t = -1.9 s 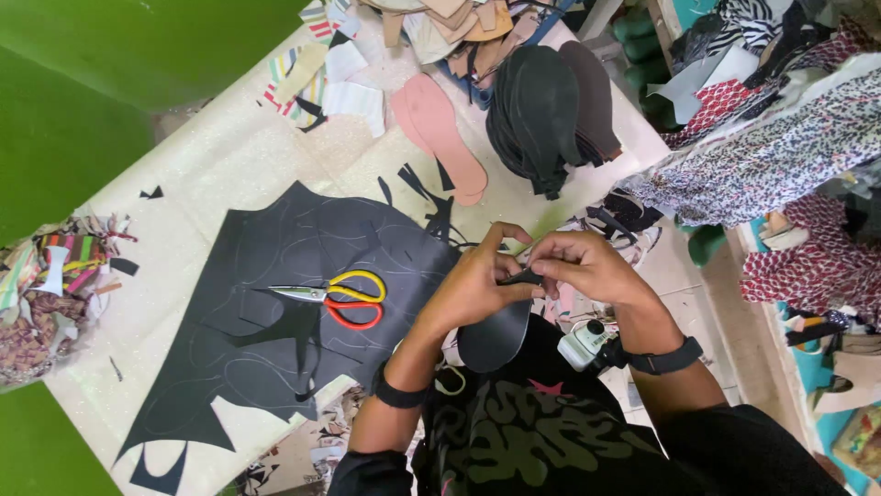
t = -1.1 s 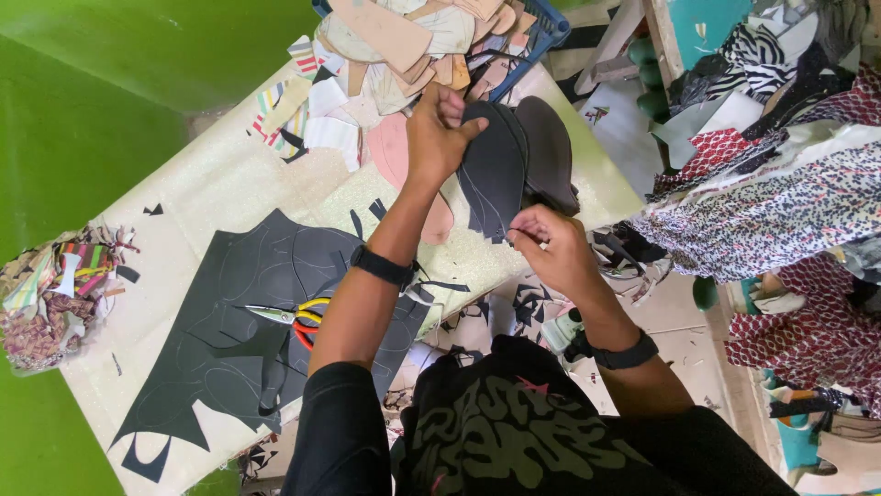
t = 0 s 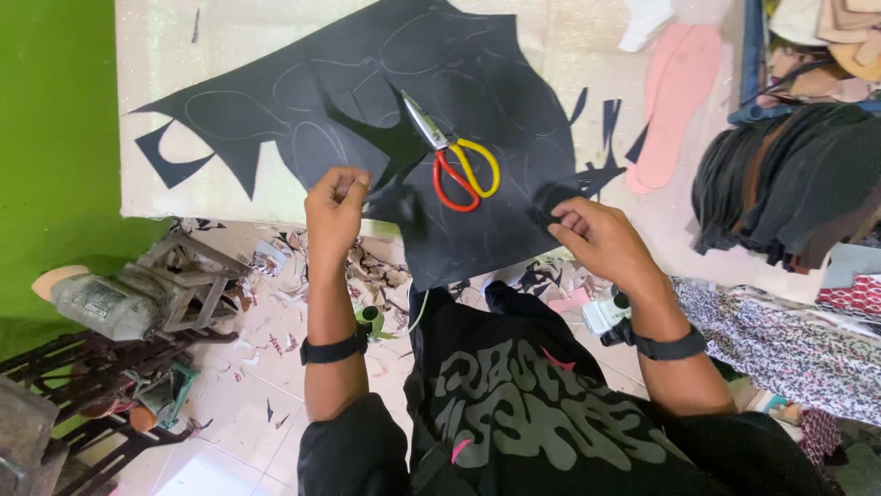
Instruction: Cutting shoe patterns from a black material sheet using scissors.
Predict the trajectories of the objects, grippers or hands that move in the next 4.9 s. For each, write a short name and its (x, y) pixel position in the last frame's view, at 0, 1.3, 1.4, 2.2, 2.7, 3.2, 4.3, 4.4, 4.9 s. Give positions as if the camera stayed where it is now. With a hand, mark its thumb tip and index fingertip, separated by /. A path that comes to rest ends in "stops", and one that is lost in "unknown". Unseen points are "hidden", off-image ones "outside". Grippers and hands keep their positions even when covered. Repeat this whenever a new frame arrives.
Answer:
scissors with red and yellow handles: (446, 152) (482, 157) (510, 157) (546, 203) (572, 192) (569, 195) (620, 197) stops
spiky black offcut with thin strip: (394, 142) (312, 100) (295, 57) (255, 36) (255, 36) (255, 36) (255, 36) (255, 36) hidden
large black sheet with traced patterns: (413, 117) (413, 117) (413, 117) (413, 117) (419, 125) (424, 140) (423, 134) (425, 131) (429, 140)
left hand: (363, 177)/(364, 177) (284, 118)/(287, 136) (238, 69)/(234, 85) (374, 265)/(368, 269) (435, 267)/(413, 250) (441, 258)/(430, 242) (424, 228)/(432, 239) (433, 240)/(437, 236) (443, 249)/(432, 223)
right hand: (553, 232)/(556, 215) (475, 205)/(487, 198) (486, 207)/(493, 202) (532, 247)/(544, 241) (562, 238)/(569, 237) (565, 244)/(575, 240) (586, 249)/(583, 241) stops

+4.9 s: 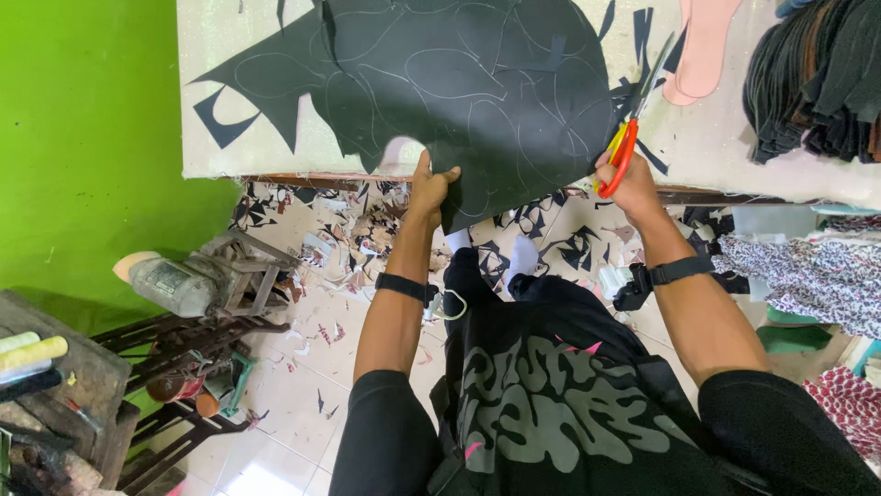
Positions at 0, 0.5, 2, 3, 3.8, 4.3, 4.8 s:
scissors with red and yellow handles: (632, 123) (615, 152) (566, 261) (525, 245) (516, 245) (514, 242) (509, 232)
large black sheet with traced patterns: (447, 83) (451, 76) (449, 90) (451, 91) (450, 94) (447, 99) (440, 103)
left hand: (459, 170)/(448, 146) (461, 174)/(448, 150) (474, 215)/(470, 203) (475, 222)/(477, 220) (492, 209)/(496, 210) (492, 208)/(494, 216) (492, 209)/(499, 220)
right hand: (601, 173)/(598, 167) (605, 207)/(598, 182) (586, 275)/(563, 274) (548, 251)/(515, 261) (508, 263)/(516, 278) (516, 251)/(510, 263) (511, 236)/(504, 254)

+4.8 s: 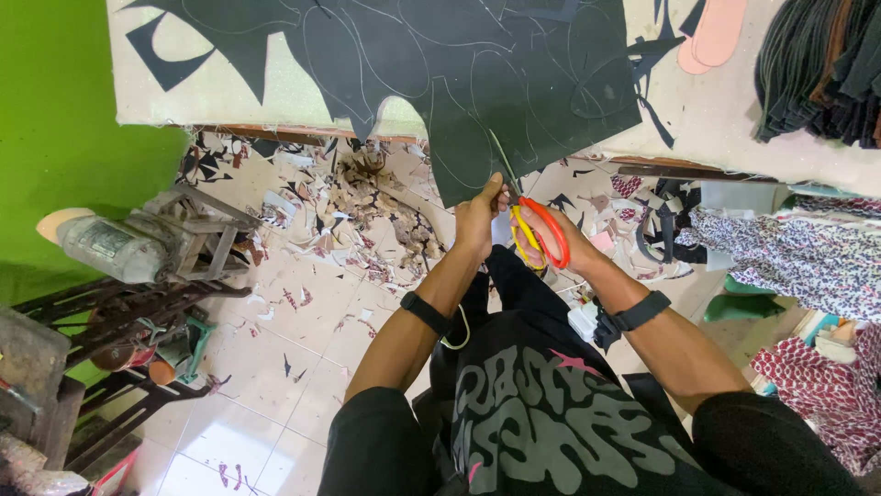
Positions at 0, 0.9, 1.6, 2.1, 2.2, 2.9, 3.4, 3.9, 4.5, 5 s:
scissors with red and yellow handles: (522, 203) (515, 185) (515, 178) (516, 176) (516, 175) (510, 155) (511, 143) (508, 134) stops
large black sheet with traced patterns: (440, 52) (441, 46) (438, 45) (436, 40) (435, 37) (440, 37) (440, 31) stops
left hand: (499, 177)/(506, 189) (497, 174)/(500, 195) (496, 177)/(497, 200) (476, 169)/(479, 173) (480, 170)/(477, 169) (481, 170)/(477, 171) (485, 168)/(481, 170) (481, 167)/(475, 162) (486, 164)/(485, 162) (486, 166)/(483, 164)
right hand: (524, 207)/(513, 227) (514, 191)/(507, 211) (515, 185)/(509, 206) (516, 184)/(513, 203) (518, 182)/(512, 202) (513, 159)/(515, 186) (513, 143)/(515, 174) (509, 131)/(511, 164) stops

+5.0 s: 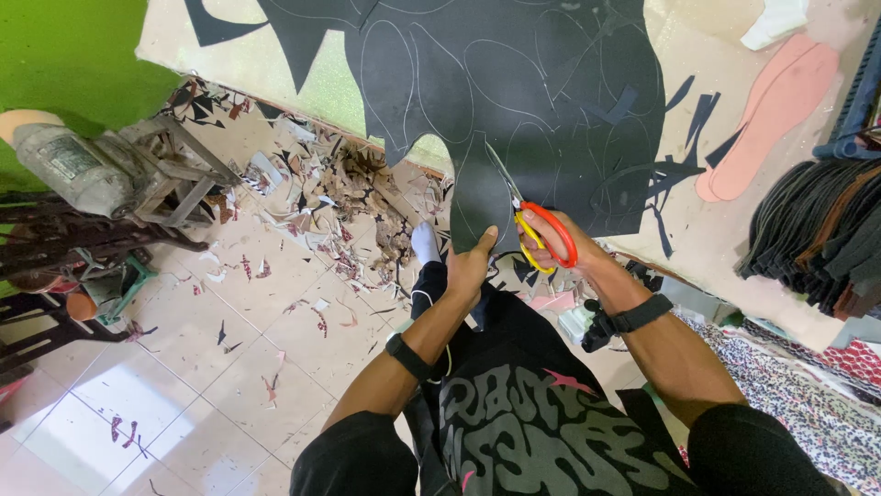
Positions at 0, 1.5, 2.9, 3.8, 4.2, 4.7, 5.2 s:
scissors with red and yellow handles: (523, 207) (519, 200) (497, 218) (500, 193) (496, 171) (512, 155) (527, 136)
large black sheet with traced patterns: (491, 85) (496, 80) (474, 60) (464, 56) (471, 51) (468, 43) (476, 47)
left hand: (494, 229)/(491, 224) (489, 217)/(490, 230) (474, 215)/(475, 242) (470, 212)/(467, 238) (472, 217)/(467, 244) (468, 222)/(471, 245) (475, 225)/(481, 241)
right hand: (526, 210)/(519, 233) (518, 190)/(502, 207) (484, 212)/(474, 207) (483, 191)/(475, 183) (495, 171)/(482, 173) (520, 145)/(509, 184) (545, 117)/(536, 167)

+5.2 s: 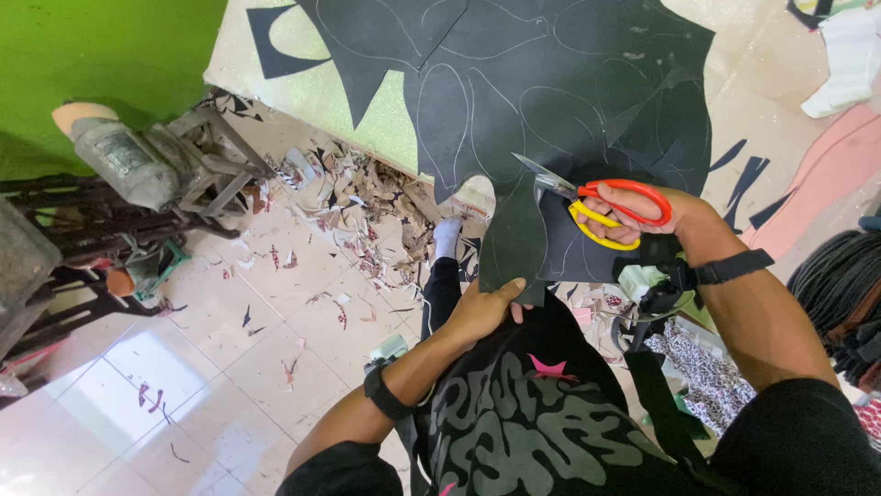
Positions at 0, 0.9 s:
large black sheet with traced patterns: (544, 110) (553, 129)
right hand: (602, 181)/(585, 225) (590, 201)/(573, 237)

